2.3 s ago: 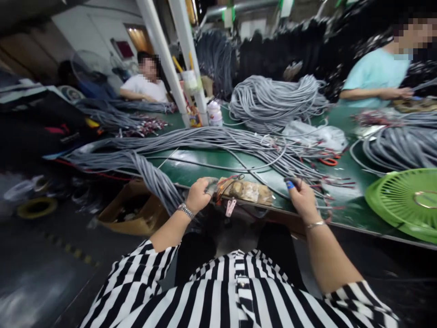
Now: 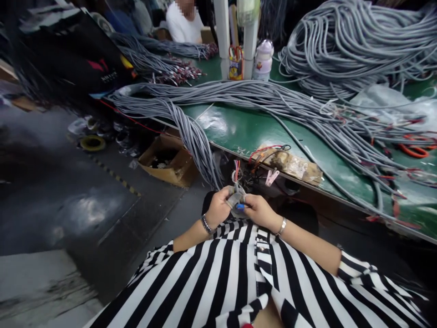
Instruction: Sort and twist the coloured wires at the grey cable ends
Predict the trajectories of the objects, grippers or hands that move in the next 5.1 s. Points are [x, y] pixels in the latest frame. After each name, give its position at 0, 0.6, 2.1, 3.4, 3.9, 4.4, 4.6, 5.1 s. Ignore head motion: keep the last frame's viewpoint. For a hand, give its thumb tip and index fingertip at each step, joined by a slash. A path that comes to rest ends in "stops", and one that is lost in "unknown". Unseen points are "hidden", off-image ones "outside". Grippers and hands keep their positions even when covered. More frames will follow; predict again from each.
grey cable with coloured wires: [234, 193] [231, 194] [240, 198] [241, 201] [241, 198] [229, 187] [229, 189] [245, 200]
left hand: [242, 196]/[243, 193] [234, 195]/[234, 205] [246, 200]/[244, 203] [247, 205]/[246, 205] [243, 201]/[243, 202] [233, 188]/[231, 192] [232, 190]/[233, 192] [249, 204]/[250, 203]
right hand: [241, 206]/[243, 211] [248, 198]/[245, 189] [250, 199]/[251, 202] [249, 204]/[246, 189] [250, 197]/[246, 195] [250, 213]/[248, 216] [254, 206]/[256, 207] [263, 198]/[274, 205]

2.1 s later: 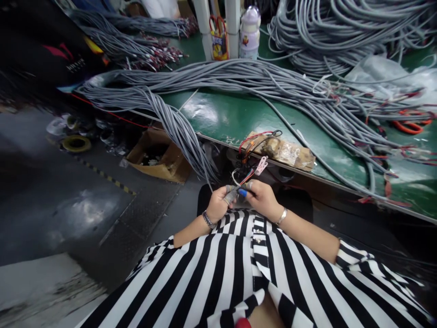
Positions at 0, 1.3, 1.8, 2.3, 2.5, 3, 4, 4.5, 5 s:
grey cable with coloured wires: [231, 191] [232, 194] [231, 191] [218, 181] [218, 182] [234, 193] [234, 196] [236, 198] [235, 193]
left hand: [237, 192]/[236, 195] [239, 198]/[238, 198] [235, 194]/[235, 194] [222, 182]/[222, 185] [222, 184]/[223, 185] [240, 197]/[242, 196] [236, 200]/[241, 197] [237, 203]/[244, 199] [234, 199]/[240, 193]
right hand: [241, 191]/[242, 194] [239, 197]/[236, 182] [241, 189]/[237, 188] [242, 206]/[241, 209] [245, 198]/[248, 199] [254, 190]/[265, 196] [253, 192]/[263, 197] [250, 192]/[258, 197] [246, 195]/[249, 190]

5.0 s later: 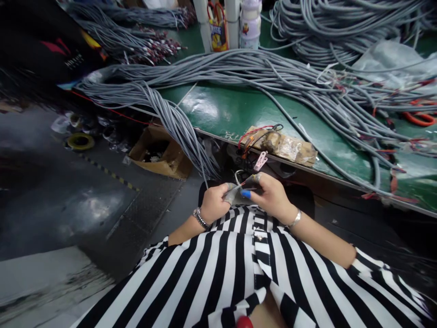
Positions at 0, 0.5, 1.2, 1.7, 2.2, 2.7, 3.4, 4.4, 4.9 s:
grey cable with coloured wires: [234, 190] [234, 189] [234, 190] [228, 185] [228, 184] [230, 184] [224, 180] [236, 172] [245, 170]
left hand: [233, 195]/[239, 189] [238, 195]/[242, 191] [237, 194]/[241, 191] [231, 184]/[232, 190] [230, 185]/[230, 189] [233, 186]/[232, 187] [223, 179]/[227, 187] [241, 174]/[242, 173] [250, 171]/[249, 172]
right hand: [244, 191]/[247, 186] [248, 183]/[250, 187] [243, 187]/[247, 178] [243, 196]/[240, 192] [250, 183]/[249, 183] [239, 193]/[243, 198] [240, 192]/[234, 178] [263, 159]/[256, 171] [271, 152]/[259, 165]

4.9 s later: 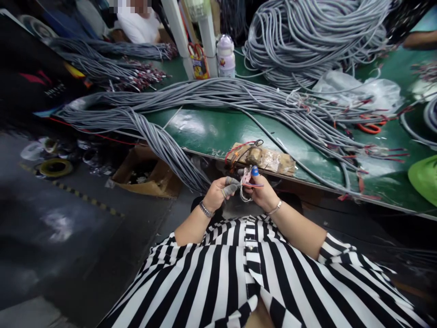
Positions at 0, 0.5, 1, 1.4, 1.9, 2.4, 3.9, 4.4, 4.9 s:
grey cable with coloured wires: [234, 185] [235, 187] [225, 208] [224, 212] [223, 197] [234, 186] [226, 215] [223, 193] [229, 186]
left hand: [238, 185]/[238, 185] [241, 188]/[240, 189] [231, 212]/[231, 212] [233, 217]/[233, 214] [227, 198]/[229, 196] [240, 187]/[238, 187] [233, 213]/[235, 222] [230, 196]/[232, 193] [238, 186]/[239, 184]
right hand: [254, 166]/[246, 179] [255, 166]/[244, 176] [261, 169]/[251, 182] [240, 207]/[244, 211] [259, 168]/[249, 181] [253, 165]/[247, 177] [241, 213]/[240, 216] [260, 175]/[255, 188] [253, 167]/[249, 178]

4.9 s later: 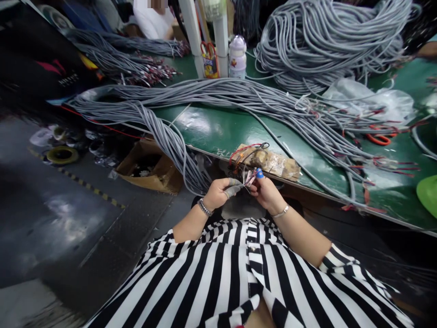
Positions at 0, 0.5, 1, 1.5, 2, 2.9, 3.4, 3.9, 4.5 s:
grey cable with coloured wires: [232, 187] [234, 189] [235, 191] [224, 211] [228, 215] [230, 207] [227, 201] [233, 189] [235, 192]
left hand: [241, 188]/[242, 186] [244, 191]/[244, 190] [244, 193]/[245, 192] [235, 218]/[238, 215] [233, 217]/[237, 215] [237, 211]/[241, 206] [232, 207]/[235, 199] [240, 190]/[243, 186] [241, 195]/[244, 191]
right hand: [258, 169]/[252, 181] [257, 168]/[255, 181] [259, 171]/[251, 183] [253, 183]/[251, 194] [244, 204]/[249, 214] [247, 201]/[252, 207] [256, 183]/[254, 195] [258, 167]/[253, 181] [262, 169]/[251, 181]

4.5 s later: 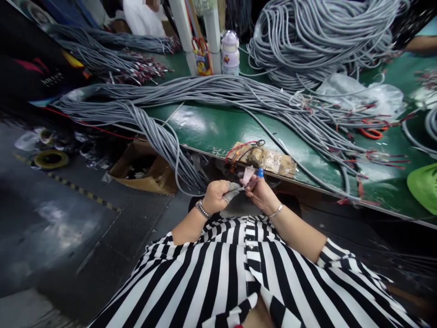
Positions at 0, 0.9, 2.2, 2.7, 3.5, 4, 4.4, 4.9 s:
grey cable with coloured wires: [232, 190] [211, 199] [211, 209] [219, 210] [228, 206] hidden hidden hidden
left hand: [238, 194]/[241, 190] [217, 197]/[221, 196] [215, 206]/[219, 206] [224, 206]/[226, 209] [220, 184]/[222, 176] [228, 129]/[229, 125] [233, 111]/[231, 97] [227, 122]/[224, 120]
right hand: [259, 166]/[248, 179] [251, 169]/[247, 178] [245, 187]/[241, 188] [242, 189]/[245, 191] [274, 178]/[270, 190] [299, 160]/[299, 171] stops

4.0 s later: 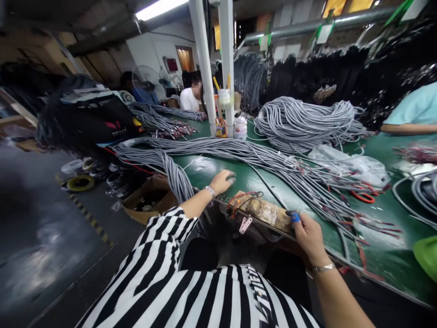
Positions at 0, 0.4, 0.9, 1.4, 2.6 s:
grey cable with coloured wires: hidden hidden [234, 170] [235, 170] [194, 159]
left hand: [233, 180]/[235, 176] [239, 165]/[238, 155] [233, 173]/[231, 171] [234, 172]/[234, 172] [194, 152]/[188, 145]
right hand: [292, 215]/[294, 226] [290, 217]/[293, 227] [290, 216]/[291, 225] [288, 217]/[288, 218] [284, 218]/[287, 221]

